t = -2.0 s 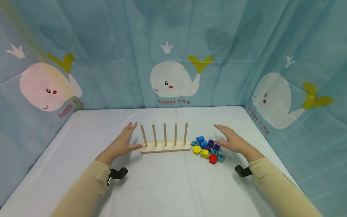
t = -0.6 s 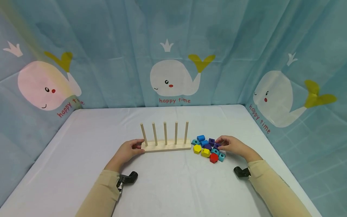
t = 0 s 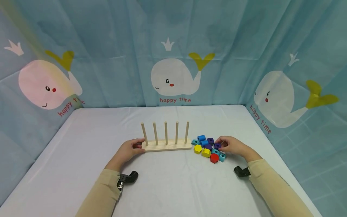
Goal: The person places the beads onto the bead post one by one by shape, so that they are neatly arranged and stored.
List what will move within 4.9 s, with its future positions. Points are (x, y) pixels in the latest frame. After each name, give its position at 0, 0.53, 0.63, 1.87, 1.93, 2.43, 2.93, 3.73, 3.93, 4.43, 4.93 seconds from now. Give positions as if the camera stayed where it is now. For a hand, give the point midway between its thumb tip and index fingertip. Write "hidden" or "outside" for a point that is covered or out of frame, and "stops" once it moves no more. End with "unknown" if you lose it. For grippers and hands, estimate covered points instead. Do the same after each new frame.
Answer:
purple cube bead: (217, 146) (213, 133) (211, 129) (167, 113) (164, 114) (145, 118) (142, 120) (142, 125) (143, 128) (144, 135) (146, 141)
right hand: (215, 148) (211, 134) (209, 130) (165, 114) (162, 115) (141, 119) (137, 120) (140, 124) (140, 126) (142, 135) (144, 141)

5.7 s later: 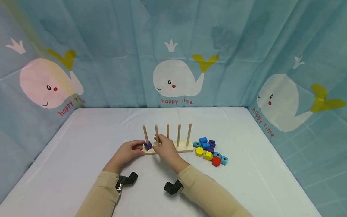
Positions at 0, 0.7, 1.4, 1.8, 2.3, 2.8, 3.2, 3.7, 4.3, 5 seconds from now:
purple cube bead: (212, 143) (212, 143) (212, 143) (212, 143) (212, 143) (214, 139) (212, 126) (203, 114) (175, 113) (145, 122)
right hand: (149, 142) (176, 140) (212, 138) (212, 140) (209, 146) (211, 140) (209, 128) (200, 116) (171, 115) (141, 123)

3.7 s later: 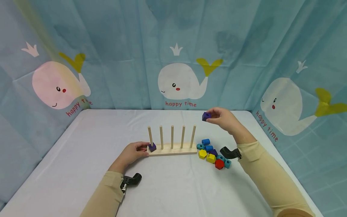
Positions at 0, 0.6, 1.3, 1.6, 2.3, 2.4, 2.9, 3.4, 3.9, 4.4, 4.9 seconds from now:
purple cube bead: (207, 116) (179, 115) (151, 122) (150, 123) (148, 128) (149, 128) (150, 133) (151, 141) stops
right hand: (204, 118) (176, 116) (147, 124) (144, 123) (144, 128) (145, 128) (147, 132) (148, 141) (149, 144) (153, 141) (167, 145)

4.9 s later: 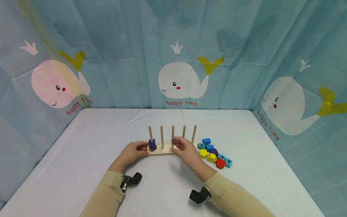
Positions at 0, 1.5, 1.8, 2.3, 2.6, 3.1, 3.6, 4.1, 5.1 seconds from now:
purple cube bead: (214, 152) (214, 152) (213, 152) (215, 149) (214, 144) (210, 137) (203, 121) (183, 116) (151, 124)
right hand: (167, 144) (211, 153) (210, 154) (211, 151) (210, 144) (206, 138) (199, 123) (180, 118) (147, 125)

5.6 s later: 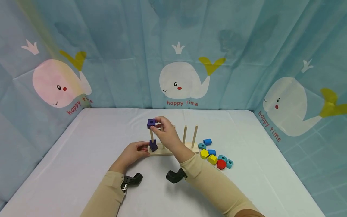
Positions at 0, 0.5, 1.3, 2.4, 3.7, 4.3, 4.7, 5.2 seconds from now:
purple cube bead: (151, 124) (151, 128) (152, 139) stops
right hand: (147, 125) (150, 125) (149, 140) (157, 139) (220, 148) (224, 164) (225, 168) (227, 168)

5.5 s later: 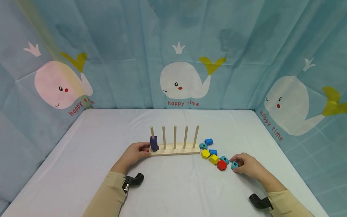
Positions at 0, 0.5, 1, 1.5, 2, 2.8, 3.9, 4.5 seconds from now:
teal block bead: (234, 165) (231, 164) (235, 157) (229, 145) (211, 123) (169, 121) (163, 127) (164, 138)
right hand: (229, 168) (230, 167) (231, 159) (226, 148) (207, 125) (165, 122) (161, 127) (162, 138)

